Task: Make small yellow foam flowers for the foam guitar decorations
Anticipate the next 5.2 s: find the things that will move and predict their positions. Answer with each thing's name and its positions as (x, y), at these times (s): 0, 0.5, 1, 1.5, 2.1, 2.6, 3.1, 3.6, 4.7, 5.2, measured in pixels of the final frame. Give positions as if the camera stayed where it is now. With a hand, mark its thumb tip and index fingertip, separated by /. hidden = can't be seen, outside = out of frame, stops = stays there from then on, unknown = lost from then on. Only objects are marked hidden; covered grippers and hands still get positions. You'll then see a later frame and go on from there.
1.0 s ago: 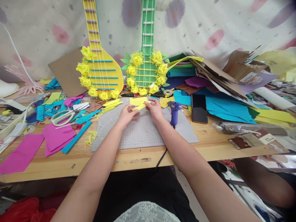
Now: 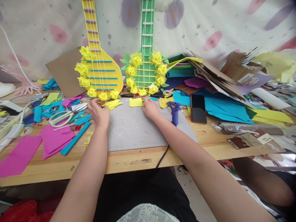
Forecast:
small yellow foam rectangle: (136, 102) (136, 102) (136, 102) (132, 107) (134, 113) stops
left hand: (105, 107)/(99, 100) (117, 109)/(117, 102) (118, 110)/(119, 103) (129, 115)/(128, 101) (129, 113)/(127, 110) (128, 112)/(124, 107) (128, 112)/(124, 107) (130, 112)/(129, 112) (126, 112)/(124, 106) (130, 114)/(128, 107)
right hand: (145, 106)/(142, 100) (143, 105)/(142, 102) (144, 103)/(142, 104) (140, 111)/(137, 112) (142, 111)/(140, 109) (142, 111)/(141, 106) (142, 111)/(141, 107) (143, 111)/(140, 111) (146, 113)/(143, 107) (141, 114)/(137, 111)

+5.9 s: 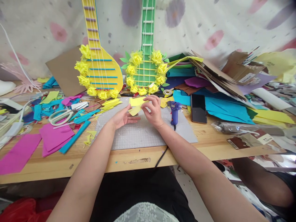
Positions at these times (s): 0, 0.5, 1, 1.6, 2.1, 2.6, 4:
left hand: (132, 105)/(136, 108) (132, 111)/(131, 104) (130, 114)/(131, 113) (131, 115)/(131, 114) (133, 113)/(132, 114) (134, 114)/(132, 114) (132, 117)/(134, 116)
right hand: (144, 106)/(141, 108) (139, 113)/(134, 112) (136, 115)/(136, 116) (135, 113)/(137, 114) (135, 113)/(137, 114) (141, 111)/(137, 109) (200, 107)/(199, 98)

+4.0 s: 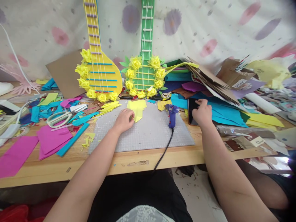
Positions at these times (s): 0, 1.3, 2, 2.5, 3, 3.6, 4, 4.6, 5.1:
left hand: (131, 119)/(134, 119) (129, 118)/(133, 113) (131, 116)/(132, 111) (131, 116)/(131, 110) (133, 116)/(133, 116) (133, 117)/(133, 117) (131, 116)/(132, 117) (129, 114)/(130, 113) (128, 114)/(128, 105)
right hand: (197, 110)/(196, 101) (141, 117)/(137, 112) (135, 117)/(135, 112) (135, 117)/(135, 113) (138, 114)/(135, 111) (139, 116)/(135, 114) (137, 117)/(134, 115) (140, 115)/(137, 112) (138, 114)/(139, 109)

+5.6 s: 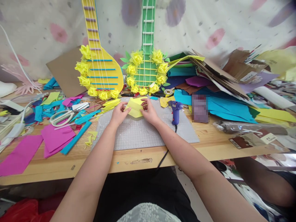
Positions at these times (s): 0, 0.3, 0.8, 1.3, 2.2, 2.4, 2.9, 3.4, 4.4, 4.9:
small yellow foam rectangle: (135, 110) (135, 112) (130, 106) (133, 110) (134, 111) (134, 111) (135, 111) (135, 110) (133, 106) (135, 109)
left hand: (131, 108)/(129, 104) (133, 113)/(132, 105) (130, 110)/(127, 106) (132, 113)/(130, 107) (131, 116)/(132, 116) (132, 117)/(132, 116) (134, 116)/(133, 116) (136, 116)/(134, 115) (130, 112)/(131, 112) (135, 114)/(134, 115)
right hand: (142, 110)/(141, 101) (141, 112)/(138, 102) (137, 115)/(129, 108) (139, 115)/(136, 116) (137, 115)/(138, 115) (137, 114)/(138, 115) (138, 114)/(138, 113) (139, 114)/(137, 111) (147, 112)/(144, 108) (140, 115)/(138, 110)

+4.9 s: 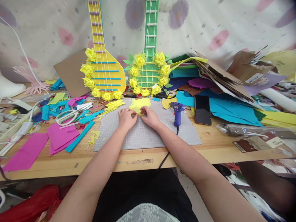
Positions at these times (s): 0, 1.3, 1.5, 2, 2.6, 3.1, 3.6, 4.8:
left hand: (137, 114)/(136, 116) (137, 114)/(137, 114) (138, 114)/(137, 114) (136, 115)/(137, 111) (133, 116)/(136, 110) (135, 115)/(135, 105) (135, 115)/(136, 114) (137, 116)/(136, 115)

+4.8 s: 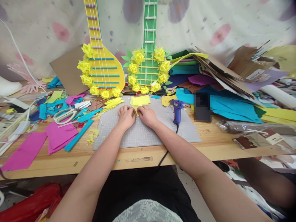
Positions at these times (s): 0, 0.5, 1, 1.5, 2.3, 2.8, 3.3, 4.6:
left hand: (136, 114)/(135, 113) (137, 115)/(135, 113) (138, 115)/(135, 113) (137, 116)/(135, 113) (138, 116)/(135, 113) (138, 115)/(135, 113) (134, 114)/(135, 113) (132, 114)/(132, 103)

